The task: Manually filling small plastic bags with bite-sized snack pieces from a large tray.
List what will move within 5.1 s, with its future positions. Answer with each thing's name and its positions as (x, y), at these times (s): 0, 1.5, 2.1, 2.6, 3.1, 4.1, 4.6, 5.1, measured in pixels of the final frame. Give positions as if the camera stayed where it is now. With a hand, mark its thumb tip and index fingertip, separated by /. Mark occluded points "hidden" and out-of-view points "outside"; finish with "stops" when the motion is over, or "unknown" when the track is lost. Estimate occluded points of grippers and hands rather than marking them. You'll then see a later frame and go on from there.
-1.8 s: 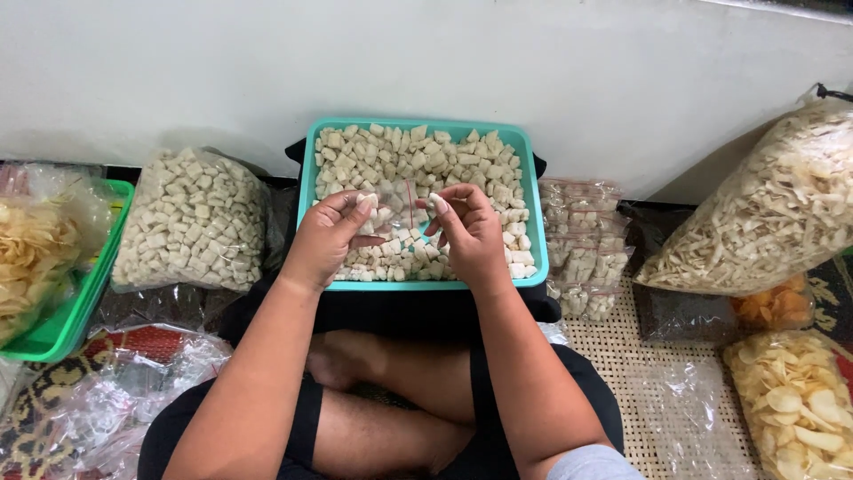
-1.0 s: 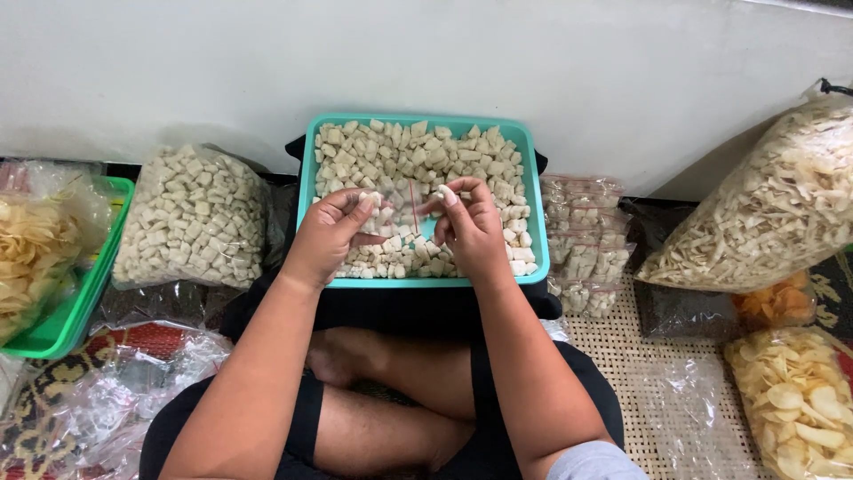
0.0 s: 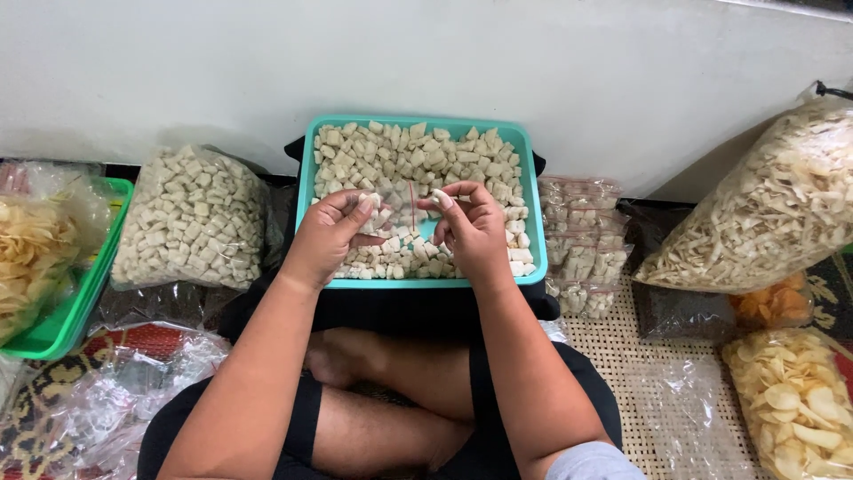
small clear zip bag with red seal: (396, 207) (389, 218) (385, 215) (383, 212) (403, 222) (400, 233) (405, 230) (401, 239)
white snack piece: (439, 195) (432, 197) (424, 210) (410, 227) (412, 221) hidden hidden hidden
left hand: (367, 202)/(373, 198) (389, 229)/(376, 223) (390, 209)/(379, 201) (387, 199)/(381, 184) (417, 247)/(402, 174) (420, 240)/(416, 200) (411, 236)/(420, 212) (418, 243)/(403, 215)
right hand: (445, 195)/(447, 191) (439, 199)/(440, 194) (431, 212)/(433, 206) (413, 227)/(414, 221) (419, 224)/(420, 216) (417, 240)/(403, 227) (416, 247)/(399, 254) (423, 241)/(399, 244)

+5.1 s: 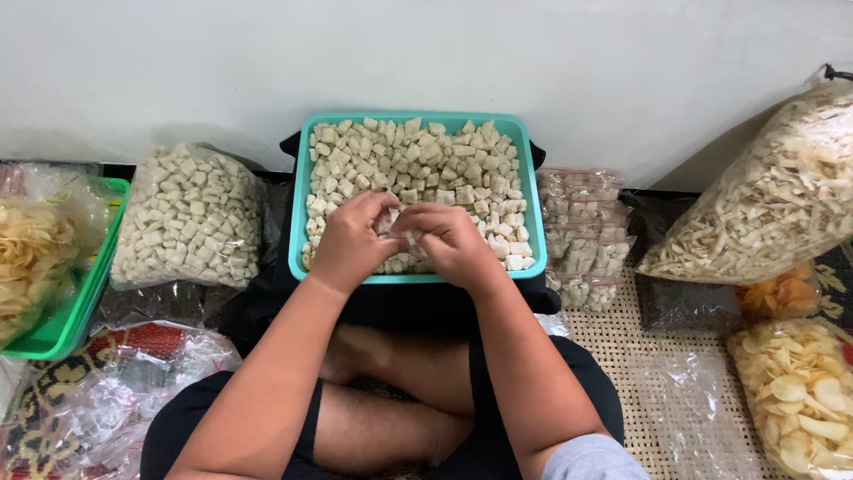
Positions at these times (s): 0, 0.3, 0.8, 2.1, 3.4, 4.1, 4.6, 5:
small clear zip bag with red seal: (399, 232) (398, 234) (393, 230) (394, 219) (398, 217) stops
left hand: (416, 236)/(400, 208) (395, 206)/(394, 206) (392, 201)/(386, 190) (415, 241)/(403, 201) (391, 219)/(370, 163) (388, 211)/(374, 175) (388, 211)/(375, 175) (394, 215)/(371, 168)
right hand: (420, 233)/(396, 237) (433, 230)/(403, 225) (435, 241)/(399, 224) (443, 212)/(428, 190) (413, 216)/(415, 208) (418, 216)/(419, 203) (412, 224)/(413, 215) (413, 219)/(415, 208)

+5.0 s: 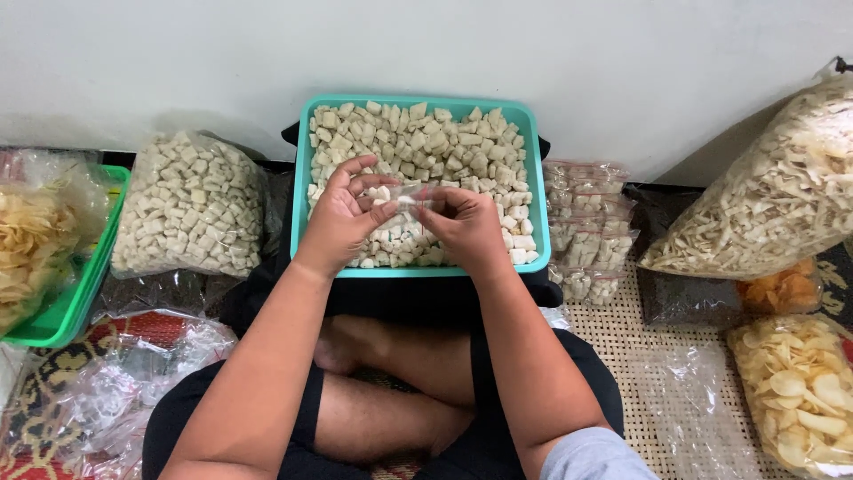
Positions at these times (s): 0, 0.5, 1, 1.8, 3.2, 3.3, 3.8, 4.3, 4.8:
small clear zip bag with red seal: (396, 203) (394, 202) (396, 212) (377, 195) (396, 202) (396, 203) (398, 205) (398, 209) (386, 207)
left hand: (395, 206)/(372, 158) (388, 199)/(365, 160) (396, 199)/(384, 165) (379, 190)/(366, 159) (407, 216)/(397, 174) (408, 218)/(397, 174) (398, 209)/(383, 164) (395, 201)/(381, 169) (397, 192)/(385, 167)
right hand: (414, 211)/(416, 200) (417, 213)/(408, 214) (423, 208)/(409, 212) (423, 230)/(415, 228) (419, 202)/(423, 194) (421, 198)/(425, 194) (423, 204)/(424, 194) (421, 204)/(421, 196) (418, 198)/(414, 200)

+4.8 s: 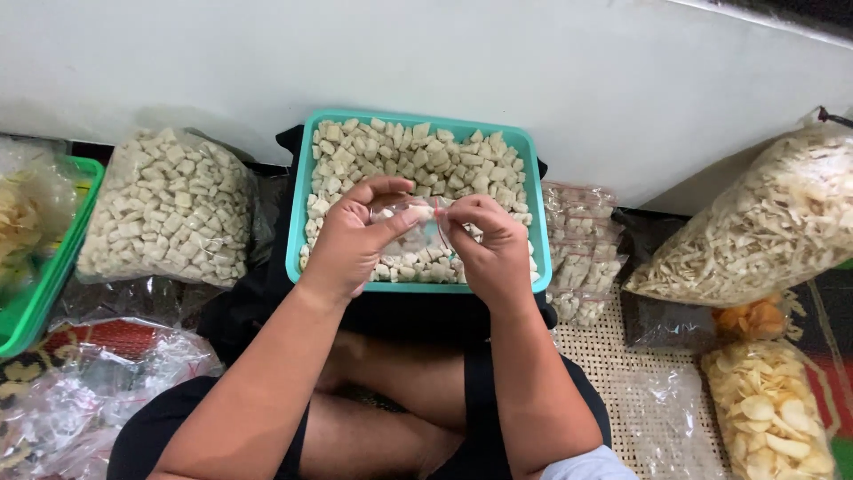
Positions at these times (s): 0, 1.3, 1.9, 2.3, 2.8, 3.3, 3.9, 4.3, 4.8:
small clear zip bag with red seal: (409, 225) (395, 218) (395, 219) (402, 222) (400, 229) (400, 238) (397, 238) (402, 244) (416, 244)
white snack piece: hidden hidden (455, 219) (453, 218) (442, 230) (435, 230) (426, 234) stops
left hand: (423, 211)/(410, 182) (375, 203)/(383, 196) (358, 198)/(381, 198) (362, 201)/(386, 202) (375, 205)/(394, 192) (426, 266)/(416, 201) (420, 254)/(411, 210) (433, 265)/(423, 215) (448, 274)/(430, 212)
right hand: (443, 219)/(440, 220) (461, 259)/(453, 248) (462, 228)/(467, 209) (463, 226)/(468, 212) (452, 239)/(457, 226) (446, 241)/(452, 229) (439, 247)/(445, 236) (428, 246)/(431, 232) (434, 245)/(438, 233)

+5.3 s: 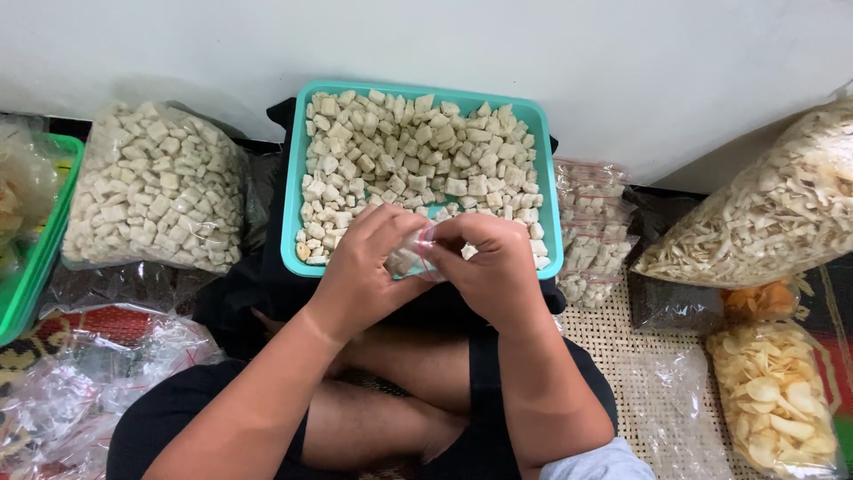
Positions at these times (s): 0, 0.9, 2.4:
small clear zip bag with red seal: (413, 253) (374, 221) (395, 239)
left hand: (452, 274)/(432, 225) (401, 238)/(383, 202) (422, 258)/(417, 218)
right hand: (428, 247)/(430, 240) (445, 230)/(438, 218) (401, 248)/(404, 238)

